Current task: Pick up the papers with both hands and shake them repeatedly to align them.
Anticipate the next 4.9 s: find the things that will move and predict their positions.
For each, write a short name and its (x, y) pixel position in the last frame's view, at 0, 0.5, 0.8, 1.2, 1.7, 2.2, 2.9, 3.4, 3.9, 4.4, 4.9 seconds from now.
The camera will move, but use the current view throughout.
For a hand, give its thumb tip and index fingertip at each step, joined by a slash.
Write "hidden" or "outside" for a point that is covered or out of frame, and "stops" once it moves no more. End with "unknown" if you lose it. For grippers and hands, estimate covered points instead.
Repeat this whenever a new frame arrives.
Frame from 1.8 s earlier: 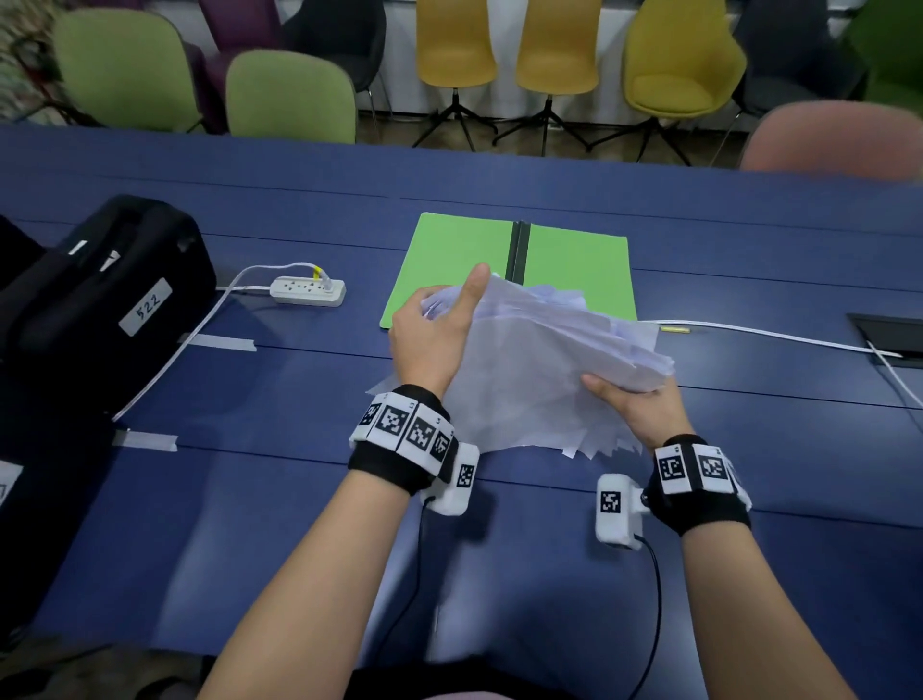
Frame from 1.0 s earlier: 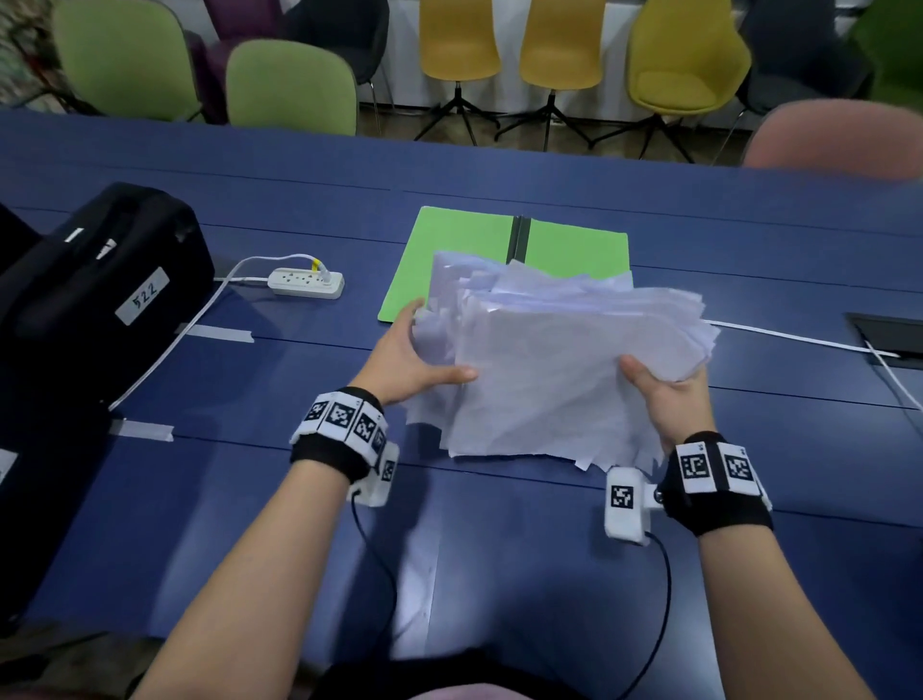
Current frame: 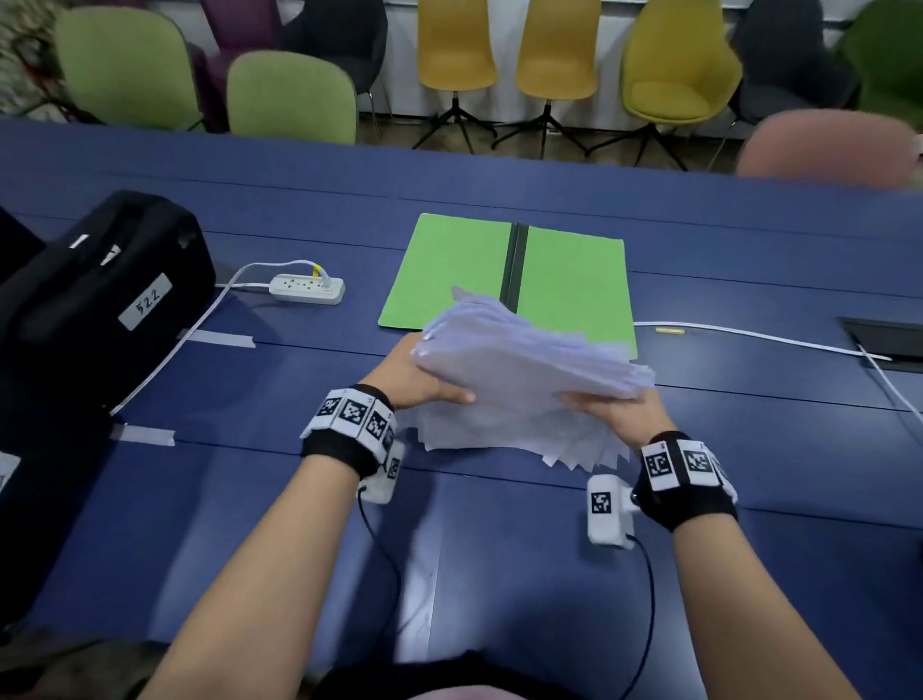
stack of white papers: (525, 384) (533, 388) (527, 391) (519, 390) (514, 387) (462, 398) (458, 452) (453, 454) (463, 476) (461, 484) (454, 495)
left hand: (476, 405)/(470, 352) (492, 366)/(470, 333) (497, 304)/(442, 281) (526, 336)/(498, 302) (467, 339)/(459, 347) (399, 419)/(393, 424) (388, 507)/(369, 508) (386, 493)/(384, 498) (367, 503)/(367, 504) (346, 499)/(343, 494) (372, 480)/(368, 481)
right hand: (564, 397)/(571, 369) (602, 374)/(599, 366) (588, 381)/(592, 358) (572, 365)/(575, 354) (531, 298)/(542, 297) (567, 445)/(575, 449) (565, 485)/(568, 491) (565, 472)/(564, 475) (587, 458)/(604, 444) (595, 475)/(598, 475) (544, 441)/(535, 460)

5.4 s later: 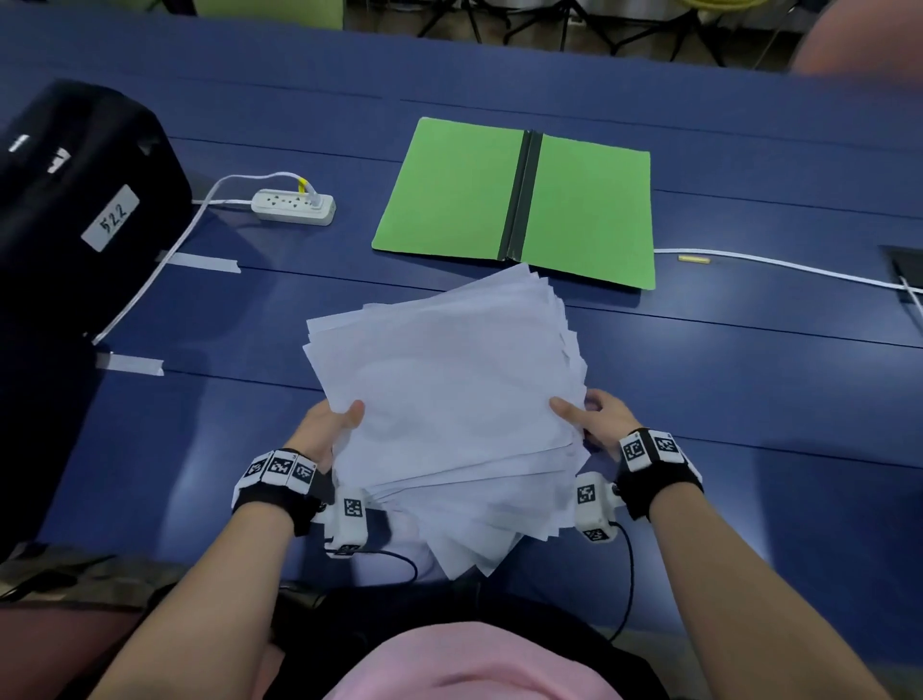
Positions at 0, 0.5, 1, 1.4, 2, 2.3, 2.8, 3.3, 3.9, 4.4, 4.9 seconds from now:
stack of white papers: (456, 404) (460, 408) (462, 380) (458, 382) (457, 378) (459, 378) (454, 390) (466, 421) (454, 435) (455, 436) (467, 378)
left hand: (363, 407)/(366, 400) (364, 421)/(361, 428) (396, 439)/(384, 439) (384, 438)/(376, 443) (376, 391)/(374, 401) (364, 416)/(363, 426) (354, 428)/(340, 428) (354, 410)/(351, 415) (352, 430)/(342, 430) (374, 415)/(337, 433) (370, 372)/(377, 358)
right hand: (546, 398)/(569, 399) (560, 447)/(601, 420) (579, 453)/(577, 456) (568, 452)/(572, 450) (583, 421)/(575, 417) (553, 433)/(568, 443) (563, 424)/(556, 424) (631, 413)/(619, 405) (614, 426)/(606, 419) (568, 402)/(552, 411) (558, 403)/(563, 385)

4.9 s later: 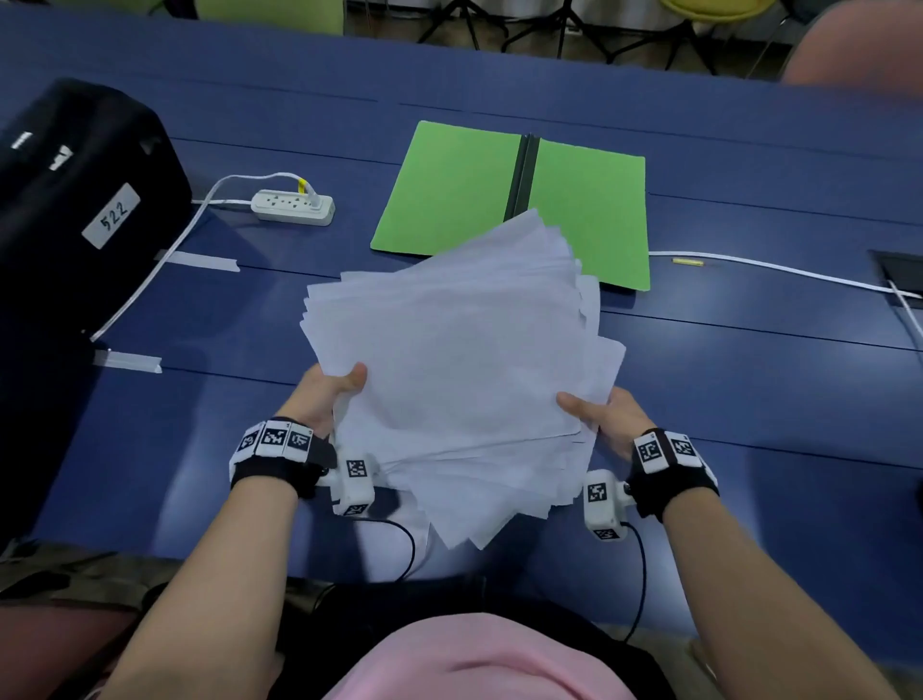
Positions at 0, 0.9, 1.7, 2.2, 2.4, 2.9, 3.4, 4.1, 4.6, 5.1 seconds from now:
stack of white papers: (464, 375) (488, 305) (491, 330) (501, 287) (495, 324) (510, 301) (525, 278) (512, 304) (517, 297) (497, 291)
left hand: (369, 369)/(376, 355) (402, 320)/(392, 288) (414, 318)/(398, 313) (426, 323)/(410, 290) (413, 316)/(389, 281) (383, 304)/(373, 251) (423, 311)/(417, 295) (429, 333)/(416, 296) (427, 320)/(420, 293) (429, 329)/(422, 300)
right hand: (555, 399)/(559, 384) (575, 334)/(586, 316) (575, 363)/(582, 342) (575, 341)/(595, 316) (574, 357)/(587, 332) (592, 320)/(601, 341) (625, 310)/(630, 300) (627, 254)/(627, 274) (667, 215)/(662, 187) (552, 212)/(527, 204)

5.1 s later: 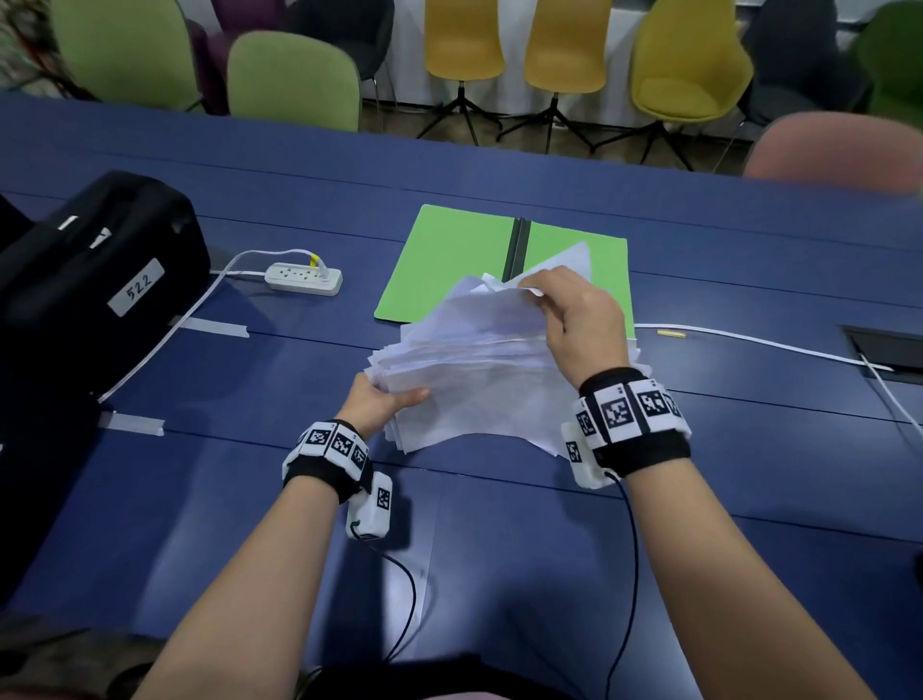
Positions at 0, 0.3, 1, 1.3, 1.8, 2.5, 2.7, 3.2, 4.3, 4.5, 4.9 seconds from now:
stack of white papers: (493, 364) (493, 372) (499, 382) (501, 388) (499, 393) (469, 404) (467, 396) (523, 366) (512, 425) (523, 349) (492, 384)
left hand: (429, 397)/(423, 369) (422, 388)/(419, 365) (420, 409)/(420, 381) (425, 395)/(428, 380) (407, 391)/(409, 373) (365, 402)/(363, 379) (372, 390)/(368, 374) (407, 404)/(408, 369) (427, 402)/(410, 400) (429, 385)/(420, 373) (407, 366)/(390, 354)
right hand: (543, 298)/(520, 290) (599, 319)/(558, 296) (553, 323)/(506, 308) (524, 345)/(480, 339) (535, 409)/(545, 301) (571, 435)/(578, 395) (550, 452)/(560, 424) (588, 415)/(608, 386) (599, 413)/(600, 414) (606, 396)/(610, 385) (567, 421)/(578, 391)

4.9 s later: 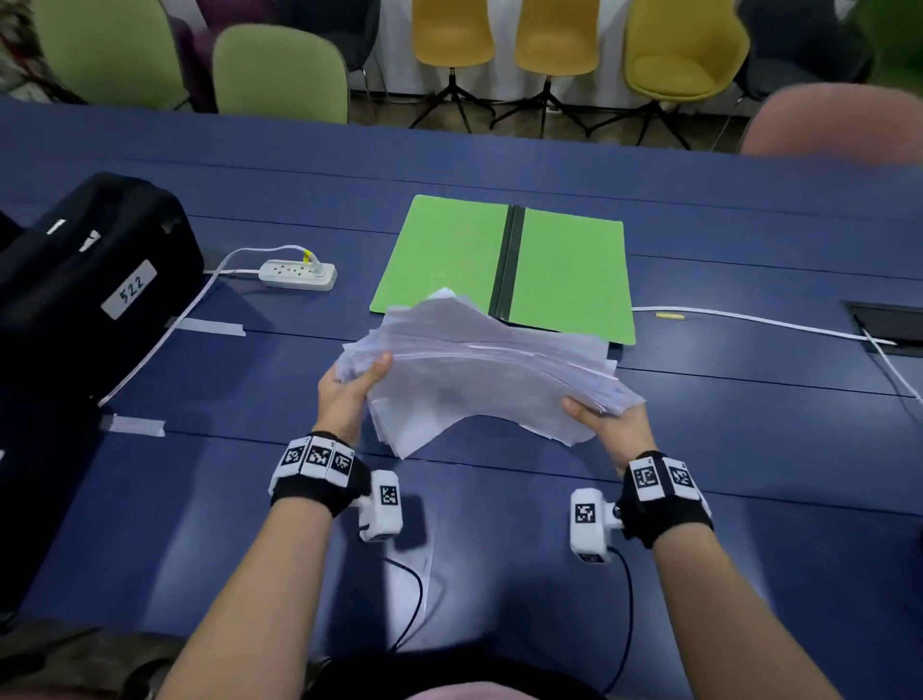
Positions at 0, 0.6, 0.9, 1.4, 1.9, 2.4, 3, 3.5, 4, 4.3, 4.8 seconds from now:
stack of white papers: (487, 372) (490, 381) (486, 378) (516, 406) (526, 339) (511, 377) (528, 361) (517, 373) (509, 382) (504, 379) (488, 386)
left hand: (400, 357)/(384, 346) (406, 308)/(418, 304) (365, 310)/(375, 324) (403, 424)/(408, 379) (405, 369)/(405, 364) (431, 420)/(421, 382) (423, 380)/(429, 356) (433, 391)/(425, 357) (430, 393)/(427, 359) (435, 393)/(434, 370) (426, 345)/(419, 351)
right hand: (564, 407)/(574, 376) (562, 402)/(567, 382) (570, 380)/(571, 375) (625, 381)/(618, 363) (633, 381)/(630, 359) (583, 417)/(592, 395) (600, 413)/(602, 398) (622, 344)/(629, 320) (596, 346)/(587, 334) (525, 317)/(515, 318) (531, 386)/(545, 362)

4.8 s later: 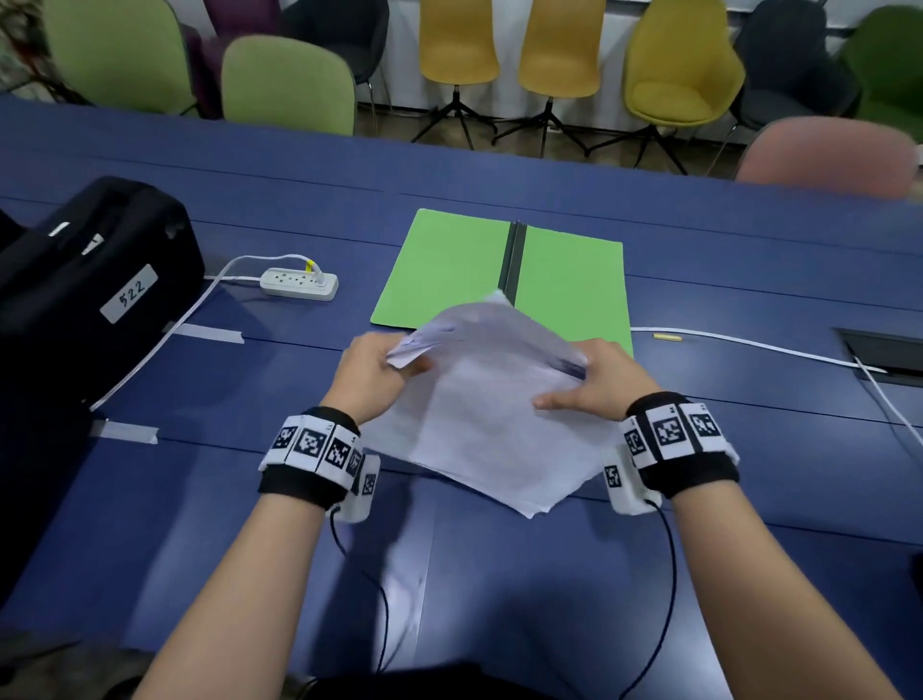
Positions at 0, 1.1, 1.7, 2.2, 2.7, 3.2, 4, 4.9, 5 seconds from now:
stack of white papers: (490, 404) (545, 316) (519, 390) (527, 386) (529, 393) (523, 397) (526, 397) (523, 407) (523, 408)
left hand: (430, 361)/(422, 366) (456, 329)/(452, 315) (464, 384)/(450, 345) (484, 310)/(467, 324) (476, 317)/(461, 329) (465, 318)/(453, 345) (463, 315)/(466, 341) (463, 320)/(449, 357) (464, 320)/(456, 344)
right hand: (534, 405)/(548, 381) (560, 367)/(582, 348) (573, 408)/(571, 368) (597, 337)/(601, 340) (620, 336)/(609, 346) (591, 349)/(605, 336) (622, 356)/(613, 355) (608, 372)/(615, 371) (612, 378)/(616, 369)

